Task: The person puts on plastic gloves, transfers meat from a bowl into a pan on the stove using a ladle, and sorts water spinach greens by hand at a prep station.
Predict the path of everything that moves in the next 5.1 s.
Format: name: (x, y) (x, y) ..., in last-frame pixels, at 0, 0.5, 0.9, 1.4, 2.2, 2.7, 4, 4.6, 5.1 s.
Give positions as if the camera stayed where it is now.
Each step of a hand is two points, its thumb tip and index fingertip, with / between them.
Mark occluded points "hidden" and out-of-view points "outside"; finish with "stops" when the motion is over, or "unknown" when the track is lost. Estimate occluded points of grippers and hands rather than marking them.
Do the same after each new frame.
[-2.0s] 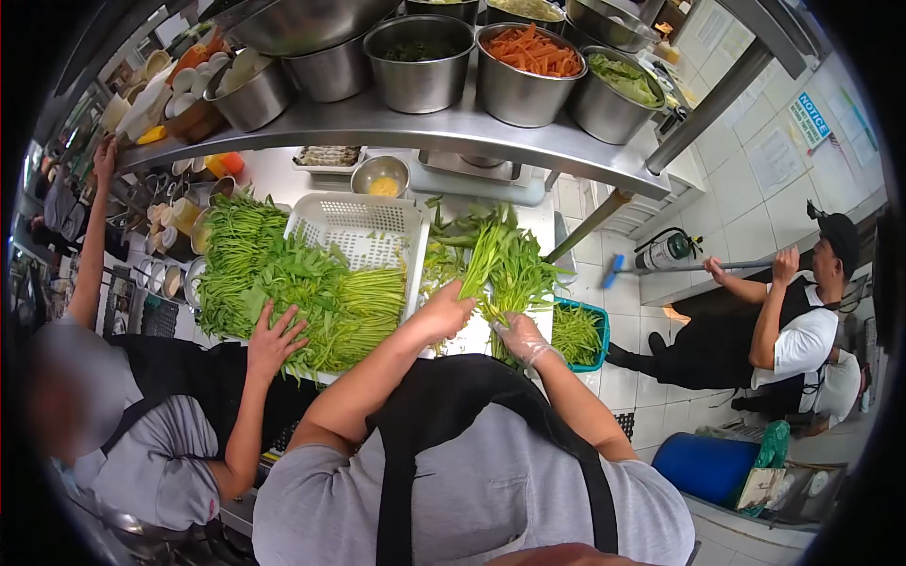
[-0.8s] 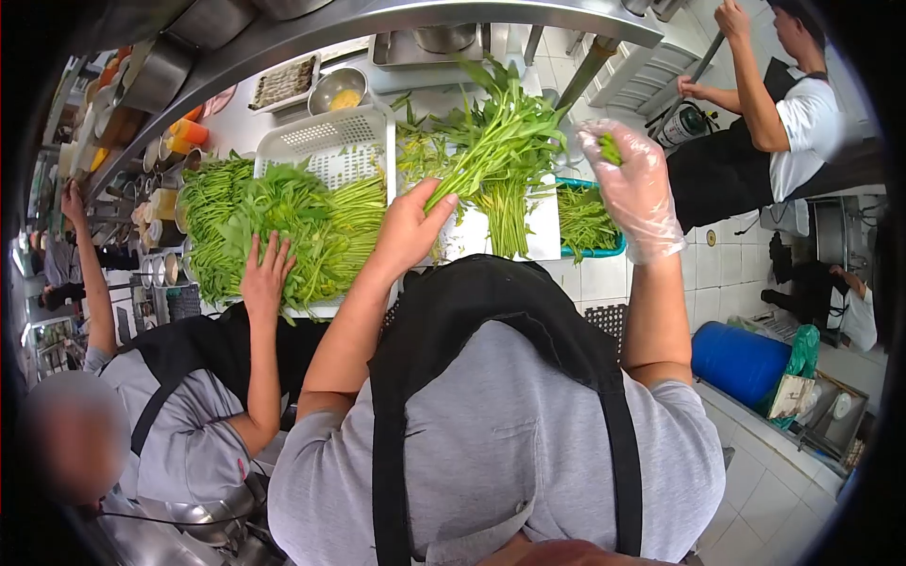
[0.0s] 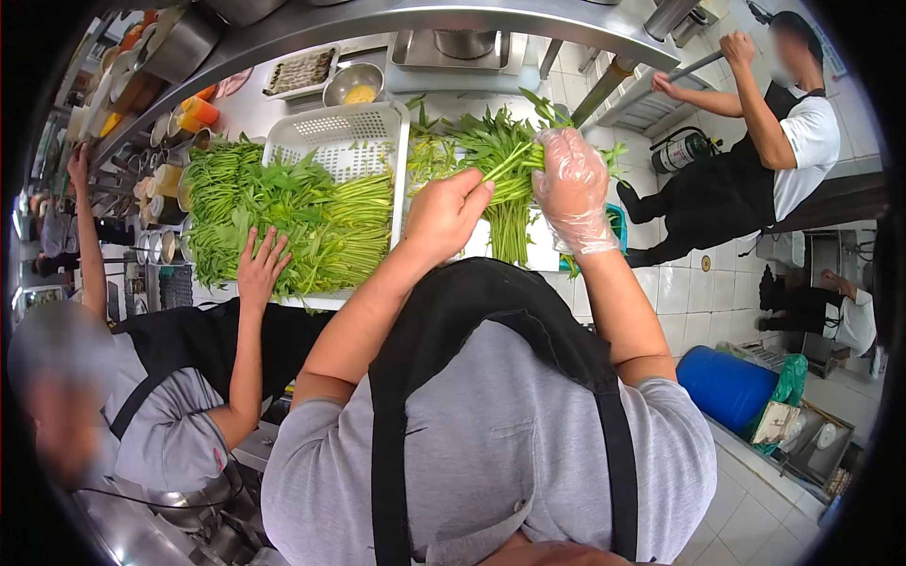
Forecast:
bunch of water spinach stalks: (512, 160) (507, 176) (510, 156) (499, 160) (511, 188) (530, 174) (477, 172) (478, 176) (458, 157)
bunch of leafy water spinach sprigs: (583, 147) (642, 175) (665, 160) (620, 143) (581, 162) (580, 152) (595, 159) (573, 143) (632, 163)
left hand: (490, 187)/(473, 199) (467, 203)/(453, 211) (464, 181)/(456, 175) (446, 204)/(448, 186) (472, 203)/(466, 203) (496, 198)/(485, 205) (439, 188)/(435, 187) (448, 189)/(443, 183) (413, 182)/(413, 192)
right hand: (537, 169)/(539, 140) (632, 156)/(636, 149) (650, 134)/(657, 126) (622, 150)/(603, 121) (565, 195)/(551, 167) (576, 153)/(579, 139) (619, 124)/(611, 121) (537, 172)/(523, 158) (666, 123)/(653, 118)

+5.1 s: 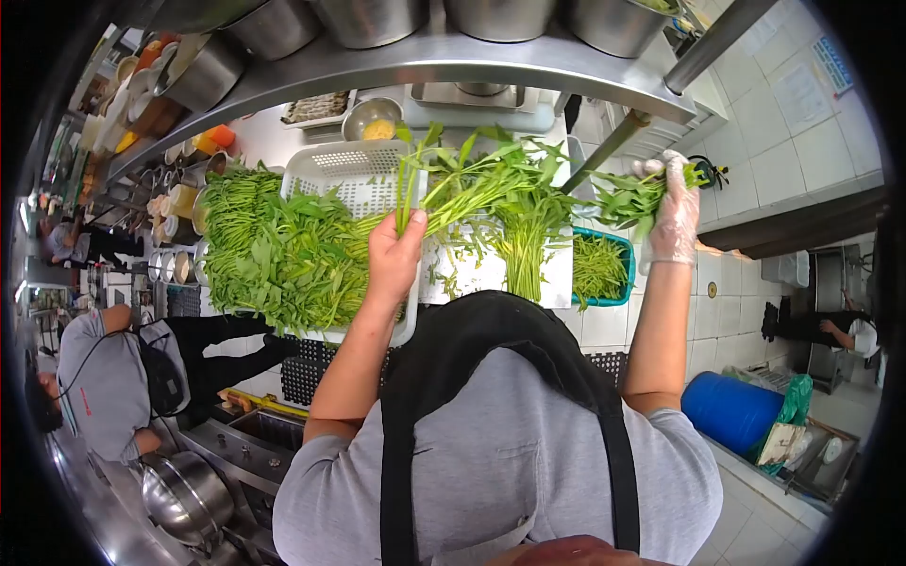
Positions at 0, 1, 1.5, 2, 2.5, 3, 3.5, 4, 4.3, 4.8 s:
bunch of water spinach stalks: (464, 191) (494, 203) (485, 211) (452, 198) (465, 193) (491, 212) (445, 194) (468, 187) (443, 187) (447, 184)
bunch of leafy water spinach sprigs: (637, 194) (583, 229) (560, 206) (575, 206) (593, 192) (568, 213) (607, 217) (575, 208) (564, 207) (602, 196)
left hand: (419, 215)/(419, 226) (453, 208)/(458, 217) (463, 233)/(448, 225) (432, 221)/(430, 224) (456, 221)/(452, 221) (477, 240)/(468, 227) (444, 226)/(432, 220) (471, 227)/(465, 223) (446, 223)/(441, 228) (446, 218)/(442, 225)
right hand: (669, 151)/(657, 147) (572, 240)/(564, 206) (539, 218)/(524, 202) (578, 171)/(569, 172) (551, 219)/(531, 199) (522, 238)/(518, 219) (604, 186)/(598, 182) (540, 232)/(517, 209) (576, 170)/(569, 177) (575, 209)/(558, 188)

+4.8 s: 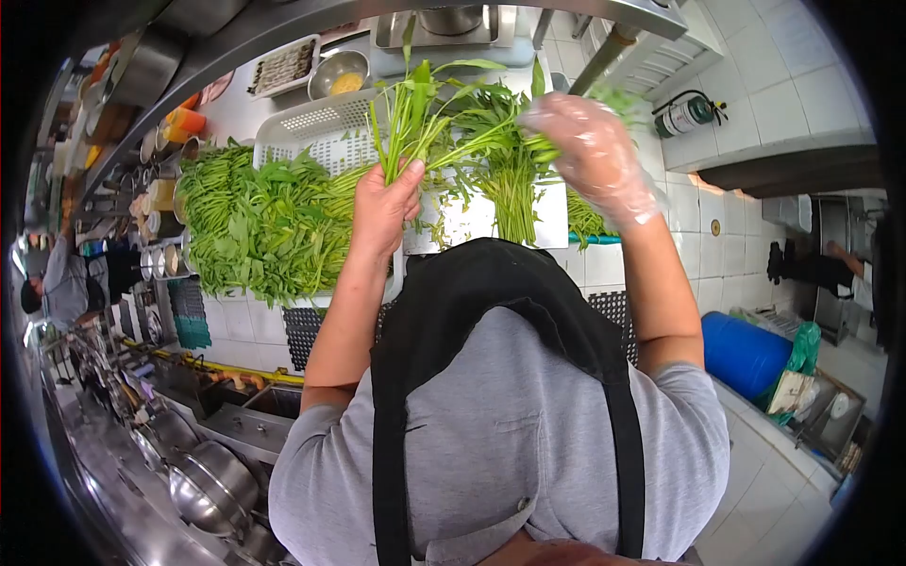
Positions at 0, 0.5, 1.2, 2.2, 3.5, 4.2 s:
bunch of water spinach stalks: (413, 125) (445, 145) (433, 126) (646, 165) hidden hidden
bunch of leafy water spinach sprigs: (587, 120) (535, 140) (611, 150) (702, 267) (537, 240) (524, 225)
bunch of water spinach stalks: hidden hidden hidden hidden (506, 171) (488, 160)
left hand: (417, 161)/(414, 169) (451, 176)/(448, 174) (428, 148)/(429, 169) (639, 181)/(626, 194) (508, 206)/(502, 211) (468, 197)/(467, 204)
right hand: (558, 136)/(536, 114) (521, 154)/(506, 131) (572, 173)/(553, 160) (732, 249)/(726, 246) (515, 206)/(520, 211) (516, 221)/(495, 206)

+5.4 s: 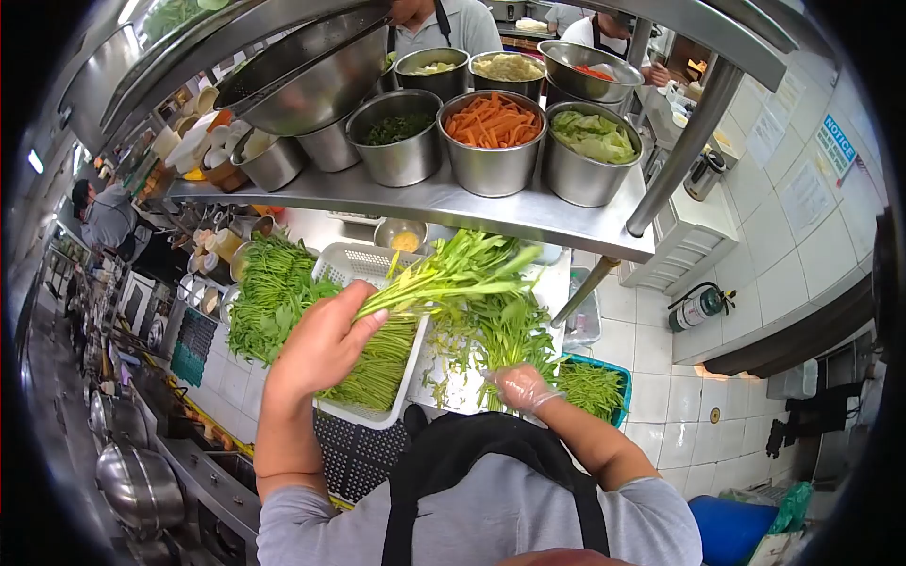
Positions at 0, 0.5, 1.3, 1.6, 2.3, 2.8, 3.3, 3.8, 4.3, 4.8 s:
bunch of leafy water spinach sprigs: (521, 393) (527, 390) (565, 337) (564, 325) (615, 339) (526, 378) (543, 368) (547, 357) (556, 329) (595, 309)
bunch of water spinach stalks: (446, 276) (497, 335) (506, 325) (502, 348) (509, 314) (483, 300) (481, 300) (494, 305) (512, 317) (515, 335)
left hand: (383, 314)/(372, 308) (463, 360)/(453, 347) (460, 332)/(472, 355) (472, 340)/(484, 363) (479, 348)/(477, 338) (471, 342)/(471, 328) (454, 326)/(458, 317) (468, 330)/(474, 328) (481, 340)/(477, 348) (483, 347)/(475, 356)
right hand: (504, 390)/(490, 375) (519, 384)/(506, 357) (543, 352)/(525, 335) (529, 350)/(520, 340) (624, 308)/(627, 304) (524, 378)/(501, 349) (536, 372)/(513, 344) (544, 349)/(525, 320) (549, 333)/(540, 320) (555, 330)/(548, 318)

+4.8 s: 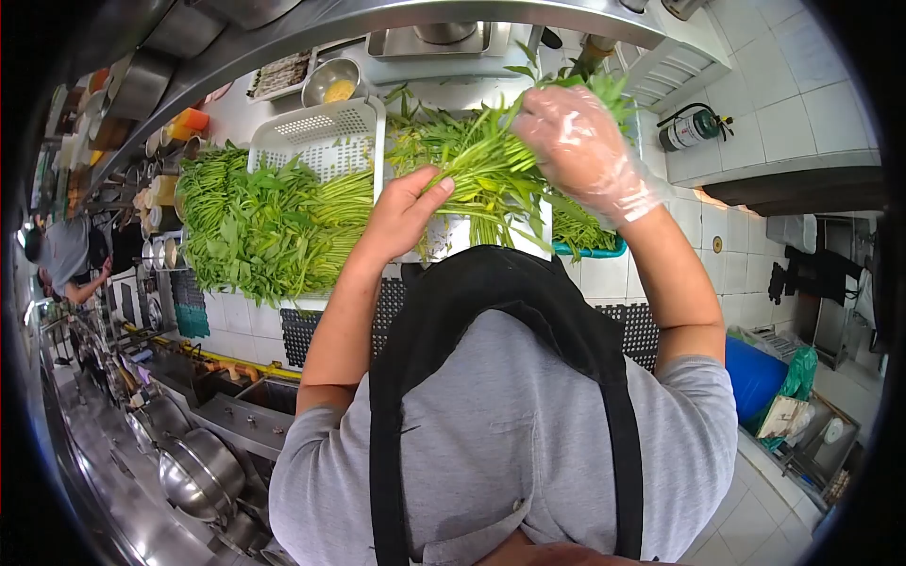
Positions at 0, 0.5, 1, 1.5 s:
bunch of leafy water spinach sprigs: (592, 110) (578, 128) (568, 124) (598, 128)
bunch of water spinach stalks: (488, 158) (474, 163) (483, 176) (442, 157)
left hand: (450, 182)/(443, 195) (436, 187)/(437, 202) (443, 194)/(435, 197) (403, 181)/(413, 177)
right hand: (541, 143)/(527, 128) (593, 80)/(585, 79) (524, 163)/(507, 149) (644, 83)/(629, 87)

